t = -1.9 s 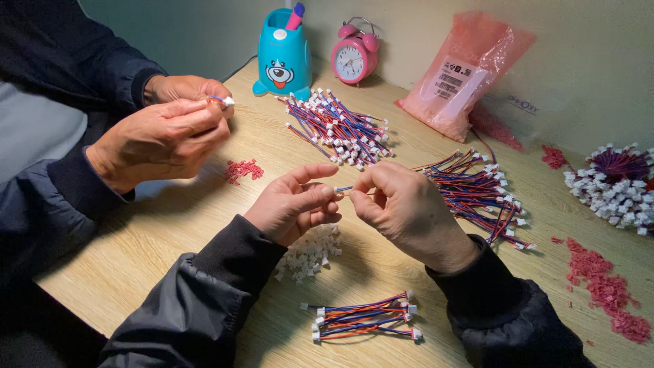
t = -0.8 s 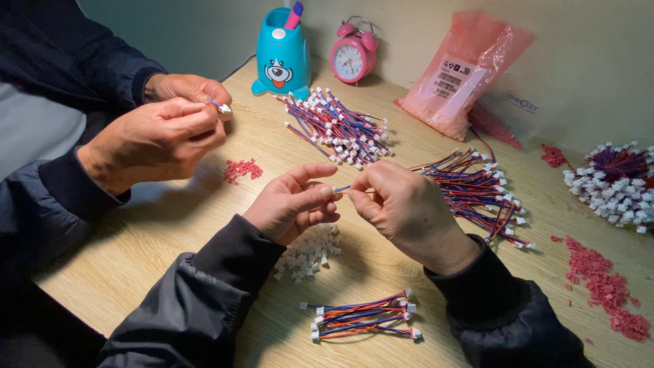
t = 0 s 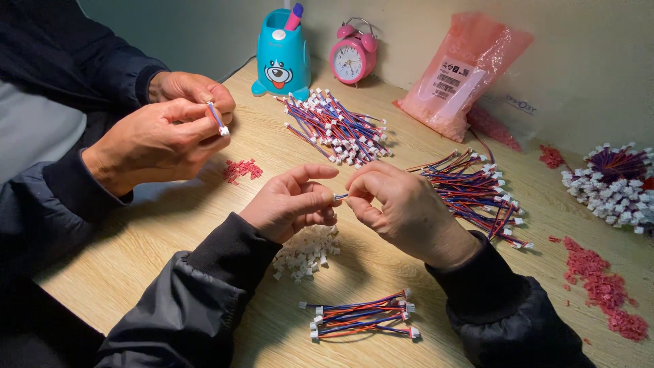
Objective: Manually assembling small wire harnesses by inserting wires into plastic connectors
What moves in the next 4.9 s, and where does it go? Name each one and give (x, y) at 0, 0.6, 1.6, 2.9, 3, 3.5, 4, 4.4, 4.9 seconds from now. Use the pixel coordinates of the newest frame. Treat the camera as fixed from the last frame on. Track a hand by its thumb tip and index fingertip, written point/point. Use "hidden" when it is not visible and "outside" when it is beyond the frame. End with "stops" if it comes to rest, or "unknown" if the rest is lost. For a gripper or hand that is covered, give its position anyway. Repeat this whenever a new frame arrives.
red and blue wire harness with white connectors: (343, 196) (342, 198) (358, 286) hidden hidden hidden hidden hidden hidden
red and blue wire harness with white connectors: hidden hidden hidden hidden hidden hidden (207, 105) (245, 110) (298, 163)
left hand: (331, 197)/(335, 174) (332, 198)/(335, 175) (317, 283)/(324, 276) (351, 316)/(357, 300) (353, 295)/(358, 286) (276, 189)/(280, 190) (268, 202)/(274, 190) (260, 194)/(266, 185) (264, 160)/(272, 149)
right hand: (351, 198)/(354, 202) (345, 195)/(354, 201) (433, 285)/(429, 271) (514, 236)/(509, 229) (532, 236)/(528, 226) (199, 71)/(209, 68) (197, 111)/(223, 122) (253, 117)/(268, 132) (305, 172)/(301, 174)

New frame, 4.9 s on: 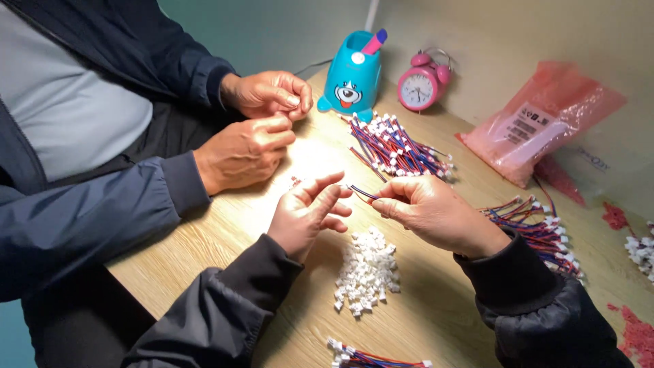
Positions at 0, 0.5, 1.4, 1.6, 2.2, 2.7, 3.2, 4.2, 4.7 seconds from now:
red and blue wire harness with white connectors: (370, 195) (377, 197) (357, 181) (357, 181) (353, 180) stops
left hand: (337, 188)/(341, 174) (350, 185)/(354, 185) (336, 181)/(342, 180) stops
right hand: (377, 206)/(372, 206) (364, 198)/(364, 192) (359, 179)/(359, 180) (355, 180)/(358, 180) (355, 174)/(361, 180) (357, 170)/(363, 179) (358, 169)/(365, 172) (361, 171)/(363, 176) (355, 176)/(360, 180)

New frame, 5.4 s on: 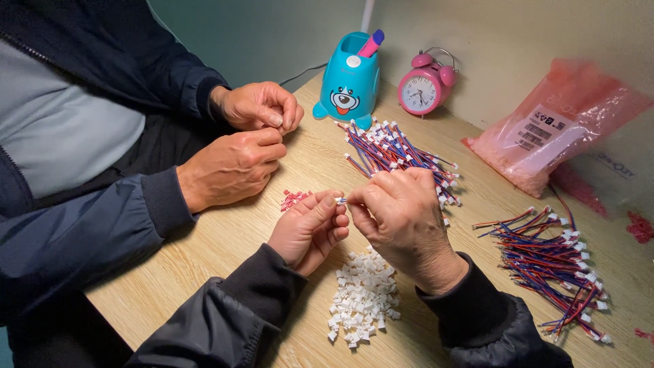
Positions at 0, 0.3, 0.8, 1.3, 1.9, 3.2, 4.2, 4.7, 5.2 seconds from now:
left hand: (331, 199)/(341, 196) (331, 198)/(341, 195) (335, 200)/(343, 199) (336, 197)/(340, 193) (341, 203)/(344, 199) (331, 194)/(341, 201) (331, 197)/(338, 203) (329, 194)/(334, 200) (316, 189)/(322, 195)
right hand: (352, 194)/(355, 206) (351, 194)/(355, 206) (342, 201)/(345, 206) (355, 203)/(351, 200) (348, 214)/(351, 214) (364, 206)/(358, 212) (344, 206)/(346, 209) (352, 208)/(345, 211) (400, 203)/(386, 197)

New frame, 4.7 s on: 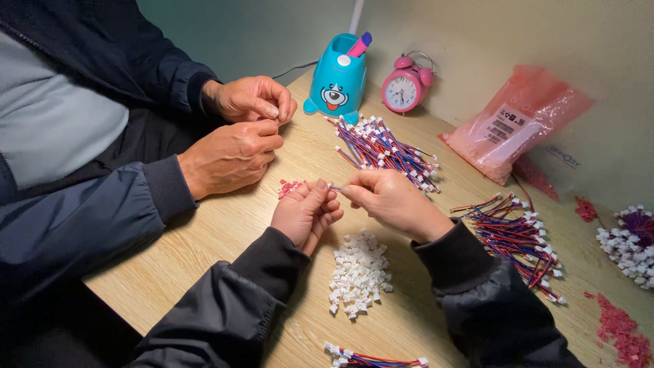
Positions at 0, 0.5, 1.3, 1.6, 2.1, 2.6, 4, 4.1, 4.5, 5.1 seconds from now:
red and blue wire harness with white connectors: (342, 189) (351, 183) (351, 185) (355, 191) (410, 323) hidden hidden hidden hidden hidden
small bunch of finished wire harnesses: (374, 360) (374, 360) (374, 360) (374, 360) (374, 360) outside (235, 262) stops
pile of red and blue wires with bare ends: (514, 240) (514, 240) (514, 240) (514, 240) (514, 240) (514, 240) (516, 243) (517, 241) (514, 252) (508, 299)
left hand: (324, 182)/(328, 187) (312, 177)/(317, 182) (309, 176)/(315, 182) (313, 177)/(316, 180) (331, 305)/(333, 288) outside (445, 325)/(451, 317) (464, 333)/(467, 327) (473, 342)/(484, 339) (470, 364)/(478, 359)
right hand: (348, 191)/(342, 195) (392, 187)/(377, 182) (390, 191)/(380, 186) (395, 201)/(384, 193) (430, 336)/(413, 322) outside (547, 259)/(537, 249) (545, 262)/(539, 250) (528, 280)/(533, 280) (522, 285)/(520, 259)

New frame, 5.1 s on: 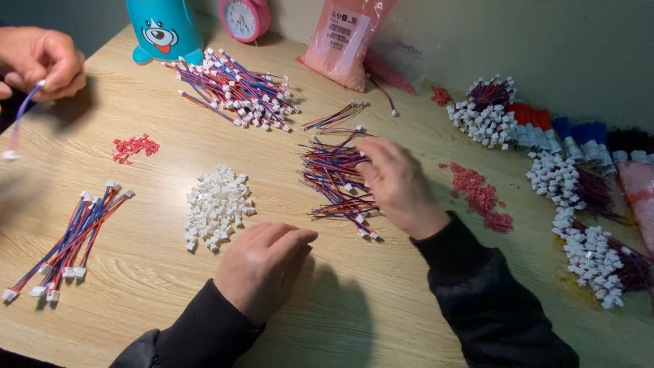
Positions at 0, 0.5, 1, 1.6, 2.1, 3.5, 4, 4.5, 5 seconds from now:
red and blue wire pair with one white connector: hidden (346, 200) (352, 200) (364, 177) (348, 199) (263, 212) (268, 227) (247, 257) (273, 224)
left hand: (307, 245)/(314, 238) (308, 249)/(316, 243) (304, 254)/(314, 245) (327, 233)/(327, 200) (342, 205)/(346, 198) (259, 214)/(259, 211) (246, 232)/(244, 231) (232, 262)/(236, 264) (253, 211)/(244, 218)
right hand: (361, 165)/(357, 143) (376, 203)/(372, 191) (380, 200)/(384, 195) (396, 176)/(399, 163) (352, 196)/(355, 177) (270, 211)/(272, 219) (270, 206)/(273, 217) (257, 256)/(258, 267) (279, 225)/(282, 240)

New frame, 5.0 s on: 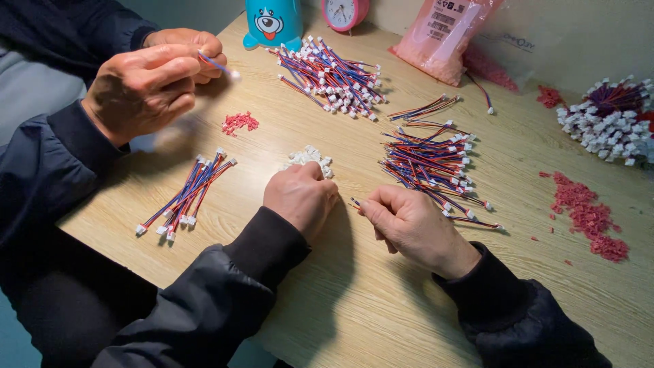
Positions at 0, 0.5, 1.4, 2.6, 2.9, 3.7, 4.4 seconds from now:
red and blue wire pair with one white connector: (359, 205) (357, 203) (342, 206) (346, 221) stops
small white plastic connector: hidden (333, 195) (335, 204) (335, 211) (338, 213) (341, 215) (342, 218)
left hand: (335, 193)/(325, 199) (334, 195)/(336, 191) (338, 206)/(337, 205) (325, 205)/(334, 200) (327, 210)/(337, 202) (337, 214)/(335, 198) (338, 217)/(338, 200)
right hand: (365, 207)/(365, 222) (365, 204)/(362, 216) (345, 206)/(345, 216) (351, 219)/(354, 224) (351, 221)/(353, 227) (351, 221)/(359, 231) (352, 221)/(354, 224)

